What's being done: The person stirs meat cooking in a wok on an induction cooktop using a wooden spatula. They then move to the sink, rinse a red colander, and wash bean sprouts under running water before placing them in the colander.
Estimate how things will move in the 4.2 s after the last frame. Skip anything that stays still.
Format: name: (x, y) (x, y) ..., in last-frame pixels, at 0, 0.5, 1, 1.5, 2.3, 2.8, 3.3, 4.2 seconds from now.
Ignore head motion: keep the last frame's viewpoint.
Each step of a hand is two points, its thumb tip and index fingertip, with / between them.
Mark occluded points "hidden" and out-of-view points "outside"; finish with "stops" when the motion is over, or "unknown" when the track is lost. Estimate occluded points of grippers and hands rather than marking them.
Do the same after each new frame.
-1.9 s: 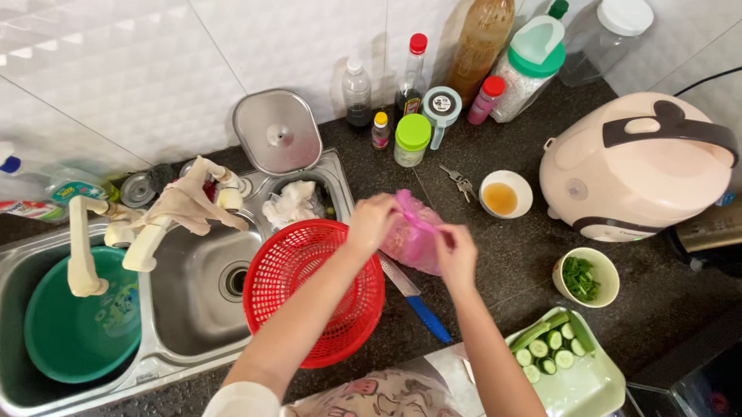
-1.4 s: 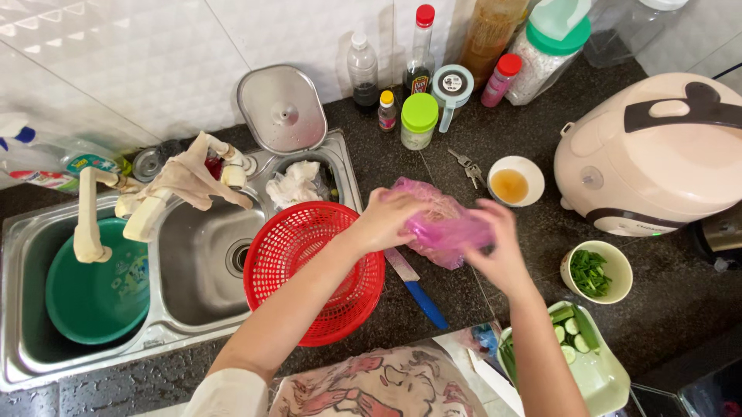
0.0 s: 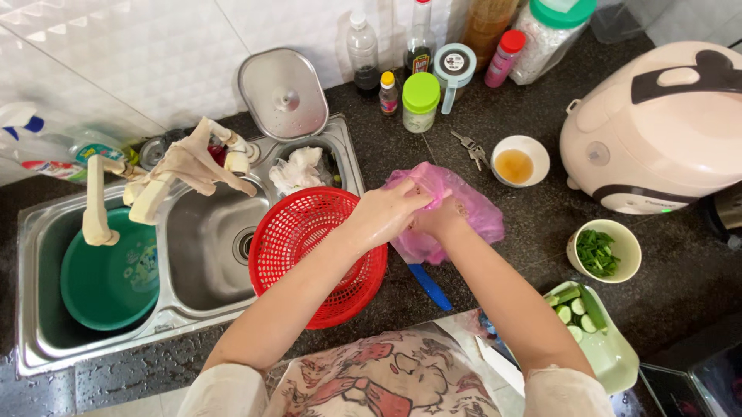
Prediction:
pink plastic bag of bean sprouts: (450, 213) (450, 219) (440, 212) (432, 209) (435, 204) (425, 189) (420, 192) (425, 199)
handful of bean sprouts: hidden hidden hidden (429, 203) (450, 160) (354, 236) (343, 262) (343, 262)
left hand: (411, 217)/(430, 200) (401, 214)/(412, 198) (402, 201)/(410, 186) (418, 177)/(428, 158) (386, 130)/(405, 135) (362, 140)/(369, 143) (370, 145)/(361, 143) (382, 186)/(387, 166)
right hand: (406, 218)/(402, 191) (420, 221)/(419, 203) (432, 213)/(428, 189) (435, 213)/(429, 191) (443, 183)/(445, 152) (343, 248)/(334, 222) (354, 229)/(344, 221) (410, 200)/(405, 183)

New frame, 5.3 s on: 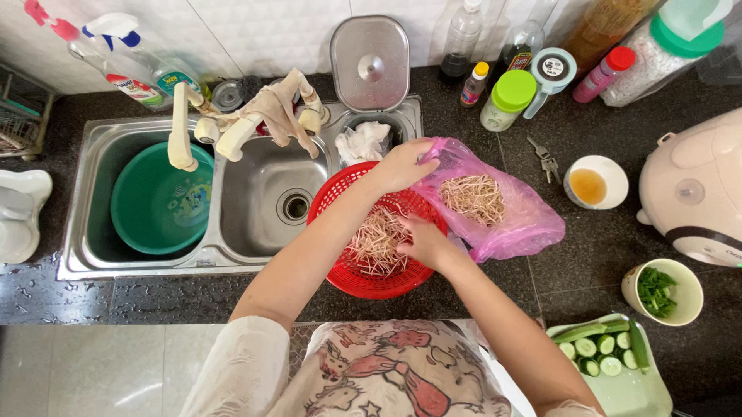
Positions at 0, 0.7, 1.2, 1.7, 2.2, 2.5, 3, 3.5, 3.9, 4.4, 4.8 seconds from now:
pink plastic bag of bean sprouts: (487, 203) (481, 204) (496, 218) (487, 220) (482, 226) (481, 224) (481, 227) (497, 201) (490, 194) stops
red plastic colander: (377, 231) (377, 231) (377, 231) (377, 231) (377, 231) (377, 231) (377, 231) (377, 231) (314, 219) (289, 187) (291, 189)
handful of bean sprouts: (378, 241) (378, 241) (378, 241) (378, 241) (378, 241) (378, 241) (378, 241) (378, 241) (339, 225) (290, 190) (274, 192)
left hand: (437, 163)/(439, 147) (449, 138)/(440, 136) (541, 202)/(574, 195) (533, 226)/(558, 190) (516, 203)/(543, 189) (512, 177)/(519, 176) (476, 160)/(482, 165) (470, 140)/(477, 140) (256, 187)/(265, 187) (280, 218)/(283, 207) (216, 130)/(187, 119)
right hand: (397, 244)/(397, 212) (529, 263)/(538, 254) (572, 189)/(569, 185) (562, 204)/(536, 204) (528, 217)/(534, 200) (530, 224)/(532, 207) (515, 285)/(512, 275) (518, 241)/(543, 224) (406, 266)/(420, 249) (318, 250)/(332, 236) (294, 234)/(321, 231)

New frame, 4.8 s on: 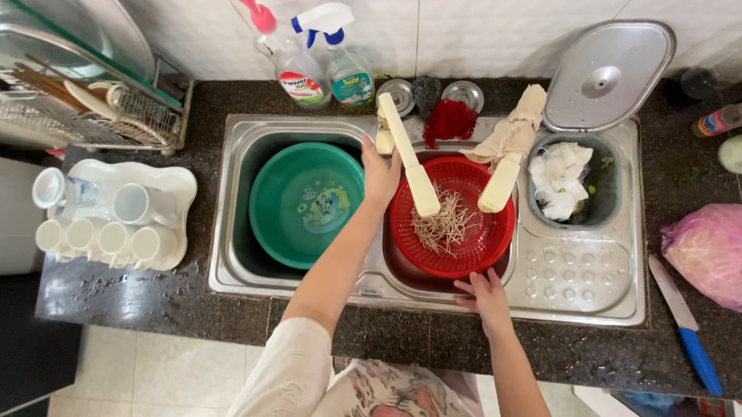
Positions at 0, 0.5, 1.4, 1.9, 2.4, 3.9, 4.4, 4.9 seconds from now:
red plastic colander: (452, 217) (453, 231) (441, 229) (447, 213) stops
handful of bean sprouts: (441, 221) (440, 243) (413, 224) (404, 208) (416, 222) (417, 223) (409, 224) (417, 216)
left hand: (397, 151)/(366, 137) (424, 202)/(432, 209) (388, 248)/(388, 222) (386, 240)/(386, 221) (386, 241)/(388, 223) (385, 239)/(388, 223) stops
right hand: (476, 275)/(493, 270) (475, 270)/(472, 274) (491, 262)/(519, 258) (391, 228)/(397, 189) (411, 195)/(420, 190) (411, 197)/(429, 184) (412, 238)/(432, 212) (416, 208)/(430, 211)

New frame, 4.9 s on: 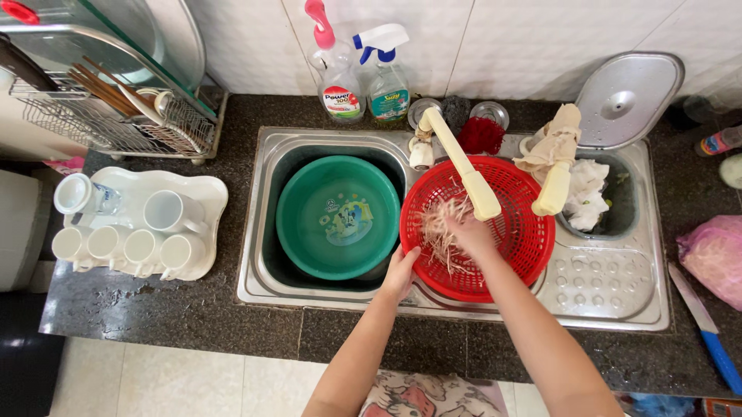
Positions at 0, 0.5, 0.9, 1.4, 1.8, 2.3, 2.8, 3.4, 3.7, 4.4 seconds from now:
red plastic colander: (478, 229) (478, 228) (479, 231) (479, 231) (503, 241) (503, 256) (497, 253) (487, 248) (477, 251) (477, 236)
handful of bean sprouts: (444, 229) (451, 218) (450, 231) (454, 231) (481, 236) (488, 246) (485, 243) (475, 246) (457, 247) (453, 222)
left hand: (417, 247)/(419, 235) (419, 247)/(421, 235) (420, 248)/(422, 235) (421, 246)/(424, 235) (448, 214)/(444, 202) (475, 214)/(473, 189) (424, 154)/(409, 152) (397, 190)/(393, 185) (356, 253)/(361, 252) (369, 270)/(374, 267)
right hand: (446, 221)/(457, 225) (431, 258)/(426, 243) (462, 205)/(467, 198) (474, 226)/(463, 223) (558, 266)/(594, 259) (555, 297)/(557, 293) (529, 307)/(532, 305) (530, 290)/(525, 292) (528, 286)/(519, 287) (522, 273)/(525, 273)

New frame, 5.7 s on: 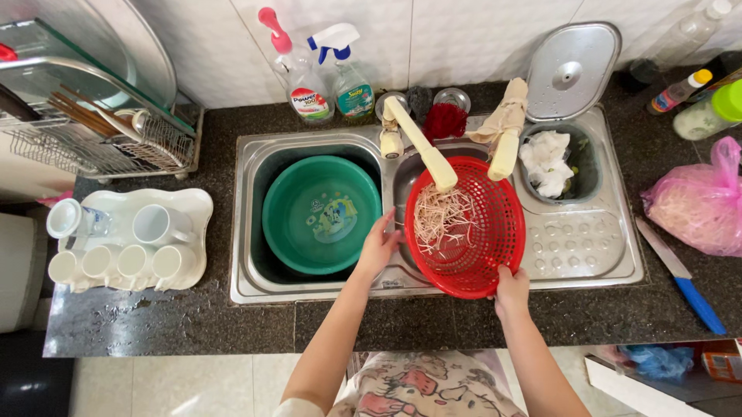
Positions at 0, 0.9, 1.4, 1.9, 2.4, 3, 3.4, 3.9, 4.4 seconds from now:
red plastic colander: (465, 227) (497, 249) (511, 251) (519, 244) (553, 253) stops
handful of bean sprouts: (442, 218) (478, 237) (493, 237) (494, 237) (528, 241) stops
left hand: (396, 236)/(394, 212) (434, 226)/(440, 226) (410, 233)/(416, 231) (478, 227)/(487, 208) (415, 248)/(414, 242) (381, 164)/(375, 166) (396, 168)/(412, 168) (436, 213)/(443, 210) (438, 206)/(444, 203)
right hand: (502, 265)/(498, 265) (539, 284)/(537, 278) (554, 291)/(551, 285) (569, 282)/(569, 284) (600, 297)/(603, 300) stops

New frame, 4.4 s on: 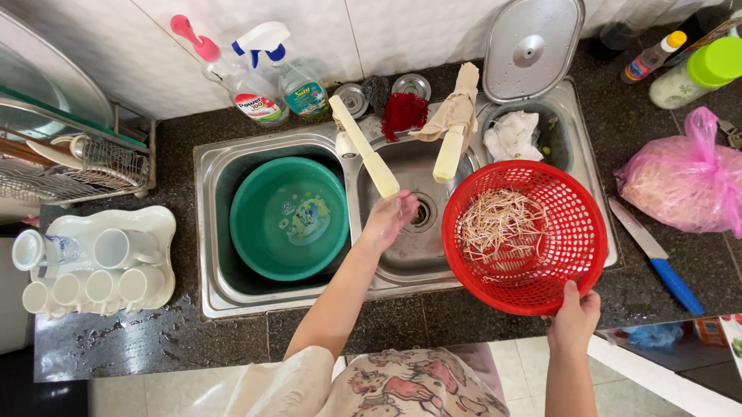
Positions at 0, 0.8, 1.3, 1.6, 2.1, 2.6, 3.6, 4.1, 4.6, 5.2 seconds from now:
red plastic colander: (524, 237) (520, 235) (536, 245) (530, 246) (574, 245) (574, 245) (574, 245) (574, 245) (574, 245) (520, 218)
handful of bean sprouts: (501, 226) (500, 222) (515, 237) (521, 244) (542, 235) (542, 235) (542, 235) (542, 235) (542, 235) (523, 230)
left hand: (398, 198)/(406, 194) (351, 148)/(339, 150) (450, 213)/(460, 200) (504, 239)/(509, 217) (294, 245)/(301, 277) (317, 267)/(340, 259) outside outside outside (475, 255)/(450, 237)
right hand: (572, 282)/(575, 283) (566, 281)/(568, 281) (585, 289)/(594, 281) (598, 285)/(611, 280) (614, 239)/(589, 280) (411, 287)/(387, 279) outside outside outside (717, 378)/(730, 349)

